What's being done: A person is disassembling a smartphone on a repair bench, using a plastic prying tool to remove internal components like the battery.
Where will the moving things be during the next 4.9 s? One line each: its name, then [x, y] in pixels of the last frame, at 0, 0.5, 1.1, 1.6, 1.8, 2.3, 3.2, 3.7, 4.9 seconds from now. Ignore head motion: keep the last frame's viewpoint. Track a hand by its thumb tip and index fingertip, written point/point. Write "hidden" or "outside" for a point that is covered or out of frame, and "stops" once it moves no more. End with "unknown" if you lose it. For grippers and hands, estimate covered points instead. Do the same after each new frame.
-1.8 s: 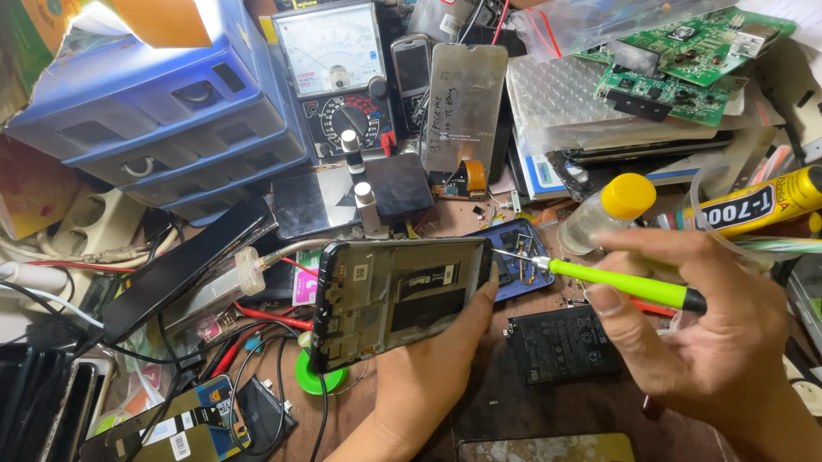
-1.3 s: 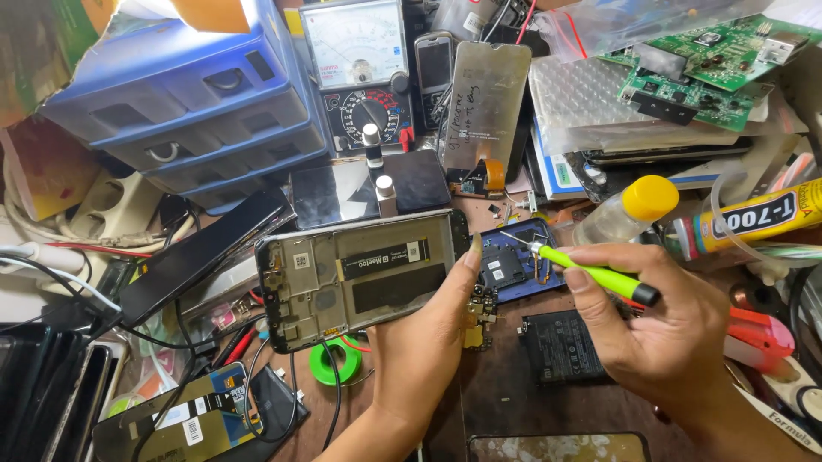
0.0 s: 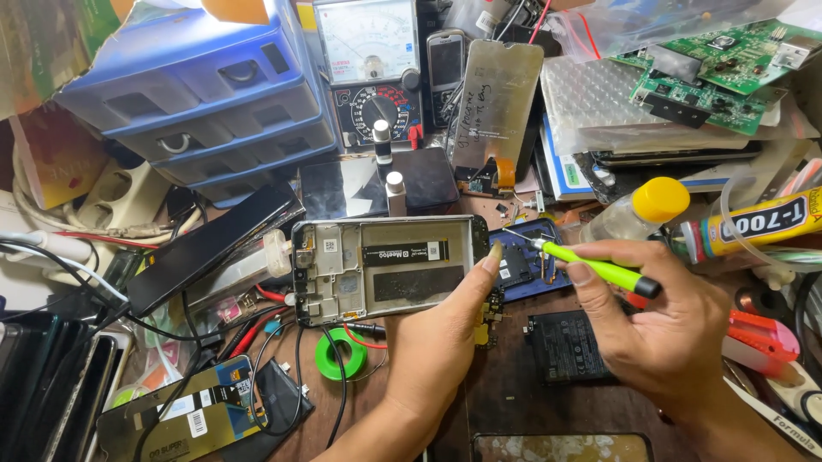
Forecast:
black smartphone frame with screen: [390, 269] [417, 270] [425, 267] [425, 269] [425, 268] [425, 266] [433, 264] stops
green-handled screwdriver: [587, 262] [647, 268] [613, 273] [613, 276] [614, 276] [689, 309] [630, 286] [622, 285] [623, 289]
left hand: [496, 263]/[484, 242] [527, 276]/[513, 247] [524, 278]/[507, 257] [524, 276]/[502, 250] [525, 276]/[504, 250] [528, 287]/[530, 258] [532, 279]/[513, 240] [531, 279]/[512, 239] [530, 282]/[520, 254]
right hand: [579, 264]/[584, 247] [610, 262]/[619, 252] [618, 272]/[624, 264] [618, 275]/[622, 266] [621, 276]/[626, 266] [709, 318]/[702, 308] [631, 279]/[642, 275] [618, 282]/[629, 270] [617, 284]/[623, 275]

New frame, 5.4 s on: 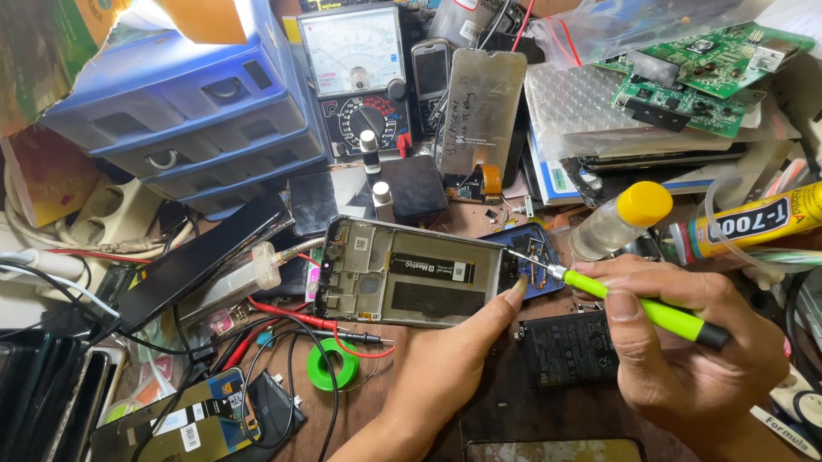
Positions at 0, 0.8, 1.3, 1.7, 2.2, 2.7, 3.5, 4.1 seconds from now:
black smartphone frame with screen: [417, 273] [418, 273] [419, 274] [420, 273] [424, 284] [427, 306] stops
green-handled screwdriver: [619, 296] [619, 298] [620, 297] [620, 299] [624, 287] [611, 283] [597, 268] [598, 270]
left hand: [514, 303]/[521, 282] [517, 295]/[522, 287] [516, 292]/[516, 286] [516, 293]/[514, 285] [516, 300]/[507, 281] [484, 300]/[498, 267] [475, 295]/[489, 259] [479, 293]/[481, 251]
right hand: [618, 288]/[620, 282] [616, 289]/[618, 285] [619, 289]/[620, 285] [615, 291]/[616, 288] [626, 279]/[620, 274] [638, 280]/[633, 275] [611, 288]/[626, 261] [617, 284]/[618, 264]

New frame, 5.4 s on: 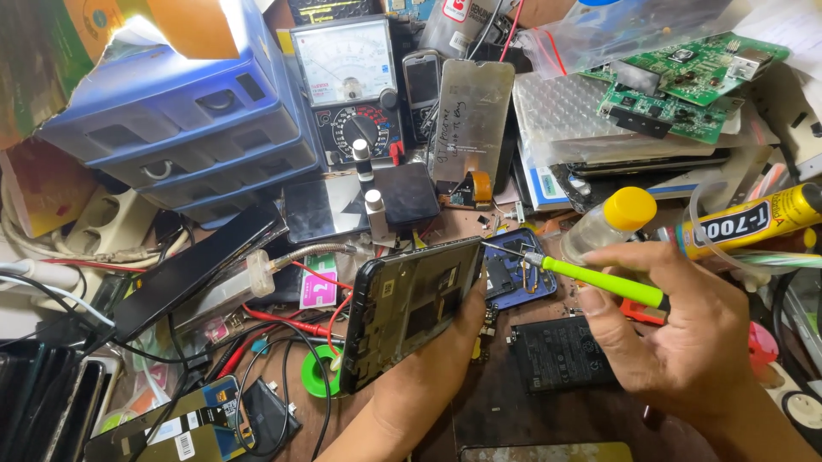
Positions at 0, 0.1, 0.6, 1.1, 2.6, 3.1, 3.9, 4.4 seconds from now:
black smartphone frame with screen: [415, 308] [417, 308] [418, 309] [415, 307] [360, 285] [360, 285] [360, 282] [369, 282]
green-handled screwdriver: [581, 273] [583, 275] [582, 275] [579, 275] [562, 273] [547, 279] [571, 279] [597, 274]
left hand: [466, 299]/[476, 263] [471, 300]/[476, 266] [477, 292]/[467, 255] [481, 290]/[464, 259] [465, 259]/[450, 241] [469, 263]/[459, 250] [469, 261]/[455, 246] [478, 275]/[471, 250]
right hand: [588, 292]/[596, 273] [594, 288]/[604, 277] [598, 287]/[600, 278] [588, 289]/[591, 273] [555, 275]/[558, 262] [539, 283]/[538, 268] [561, 283]/[568, 263] [605, 268]/[609, 264]

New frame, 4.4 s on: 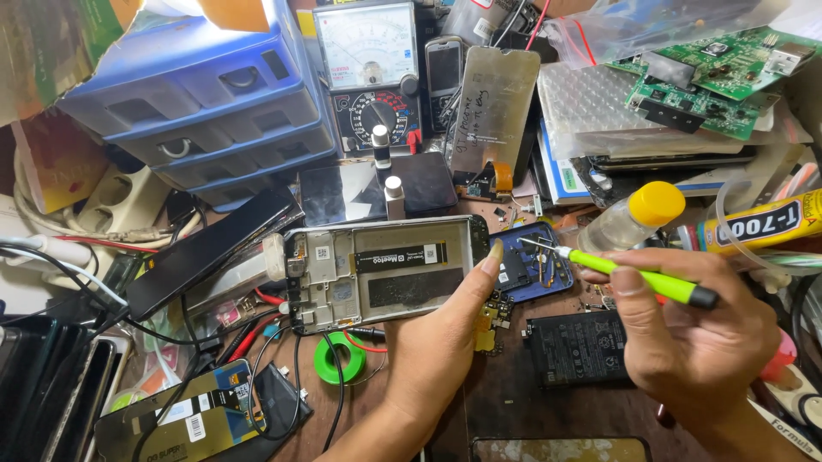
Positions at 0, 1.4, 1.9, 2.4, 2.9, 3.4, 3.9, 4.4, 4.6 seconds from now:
black smartphone frame with screen: [387, 272] [407, 269] stops
green-handled screwdriver: [620, 271] [638, 310] [638, 317] [622, 330] [640, 322] [621, 325] [611, 323] stops
left hand: [499, 268]/[491, 243] [467, 258]/[462, 230] [467, 259]/[460, 235] [458, 251]/[448, 222] [459, 260]/[459, 233] [462, 258]/[450, 227] [463, 257]/[453, 228] stops
right hand: [629, 265]/[632, 261] [643, 306]/[642, 289] [645, 318]/[641, 297] [634, 341]/[639, 316] [650, 329]/[647, 303] [630, 339]/[634, 312] [618, 331]/[617, 310] stops

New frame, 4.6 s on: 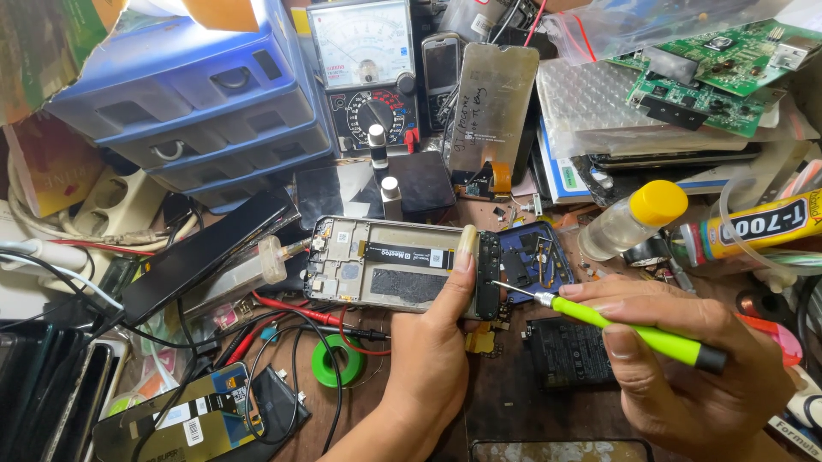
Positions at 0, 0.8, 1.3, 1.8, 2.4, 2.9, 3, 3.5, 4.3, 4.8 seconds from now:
black smartphone frame with screen: [403, 267] [395, 274] [398, 287] [396, 284] [374, 287] [370, 294] [371, 293] [377, 292] [370, 289] [383, 277]
green-handled screwdriver: [610, 322] [612, 319] [603, 309] [589, 304] [583, 299] [587, 299] [587, 299] [594, 306] [594, 304] [669, 304]
left hand: [465, 257]/[458, 227] [472, 269]/[463, 247] [491, 280]/[451, 251] [482, 271]/[448, 239] [450, 289]/[463, 249] [454, 292]/[470, 250] [454, 290]/[472, 250] [452, 290]/[471, 254] [464, 306]/[471, 251] [470, 286]/[465, 242]
right hand: [617, 330]/[615, 310] [613, 309]/[605, 307] [587, 309]/[619, 300] [598, 308]/[612, 315] [590, 311]/[603, 297] [594, 312]/[605, 301] [596, 309]/[611, 294] [593, 309]/[607, 306] [600, 309]/[610, 306] [675, 307]/[675, 293]

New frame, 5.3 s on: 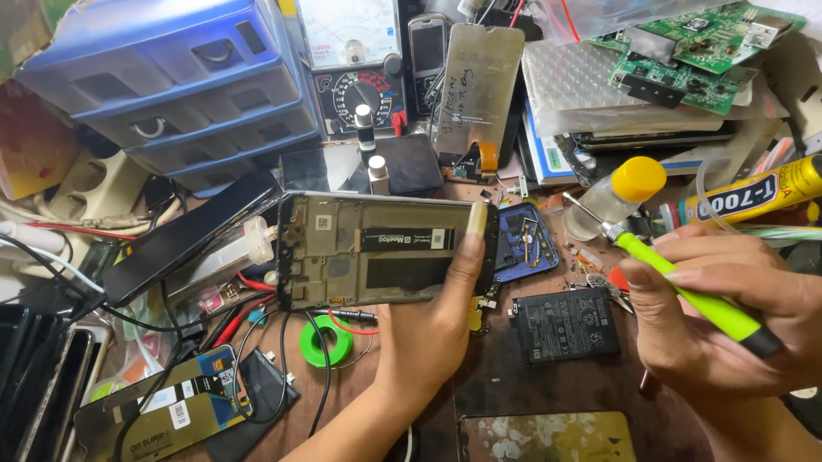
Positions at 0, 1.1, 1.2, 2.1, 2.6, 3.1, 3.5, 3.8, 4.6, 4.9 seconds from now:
black smartphone frame with screen: [387, 250] [467, 258] [464, 260] [451, 264] [457, 281] [459, 284] [458, 284] [456, 284] [461, 290] [462, 290]
green-handled screwdriver: [668, 269] [608, 259] [606, 259] [625, 275] [616, 323] [609, 341] [607, 337] [608, 337] [617, 334] [616, 332]
left hand: [479, 246]/[465, 213] [547, 352]/[552, 276] [549, 344]/[560, 277] [473, 269]/[467, 207] [450, 283]/[494, 228] [450, 285]/[498, 231] [451, 287]/[497, 231] [450, 288]/[496, 231] [435, 282]/[504, 231] [435, 285]/[506, 232]
right hand: [627, 268]/[678, 283] [554, 292]/[571, 248] [550, 296]/[571, 251] [558, 303]/[594, 286] [537, 338]/[585, 330] [573, 381]/[575, 350] [550, 367]/[568, 346] [538, 352]/[575, 347] [538, 356]/[581, 346] [551, 353]/[568, 342]

